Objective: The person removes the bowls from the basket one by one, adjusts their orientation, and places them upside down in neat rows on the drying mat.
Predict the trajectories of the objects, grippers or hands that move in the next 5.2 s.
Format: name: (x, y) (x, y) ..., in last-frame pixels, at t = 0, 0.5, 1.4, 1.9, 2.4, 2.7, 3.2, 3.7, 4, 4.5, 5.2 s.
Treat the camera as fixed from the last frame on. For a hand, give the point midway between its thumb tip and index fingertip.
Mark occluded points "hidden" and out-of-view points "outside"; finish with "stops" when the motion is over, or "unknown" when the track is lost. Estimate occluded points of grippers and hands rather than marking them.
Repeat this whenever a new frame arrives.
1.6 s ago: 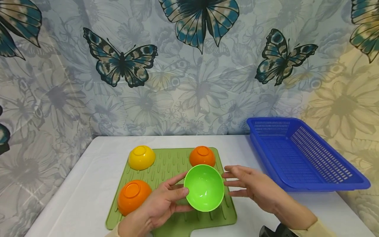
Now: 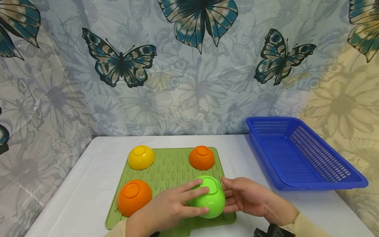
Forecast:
green plastic bowl: (208, 196) (207, 196) (203, 189) (203, 189) (206, 189) (206, 190) (207, 191) (208, 192) (208, 193) (207, 193) hidden
left hand: (205, 212) (208, 207) (198, 183) (199, 182) (204, 181) (204, 182) (206, 183) (209, 184) (209, 187) (209, 191) unknown
right hand: (223, 187) (219, 192) (217, 182) (218, 182) (221, 183) (222, 185) (223, 187) stops

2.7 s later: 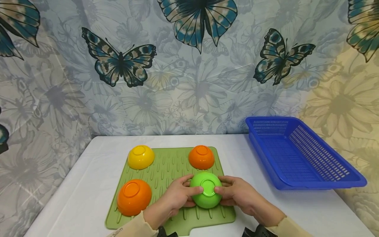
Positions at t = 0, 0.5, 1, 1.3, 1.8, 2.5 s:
left hand: (204, 182) (206, 183) (208, 183) (208, 186) (209, 190) unknown

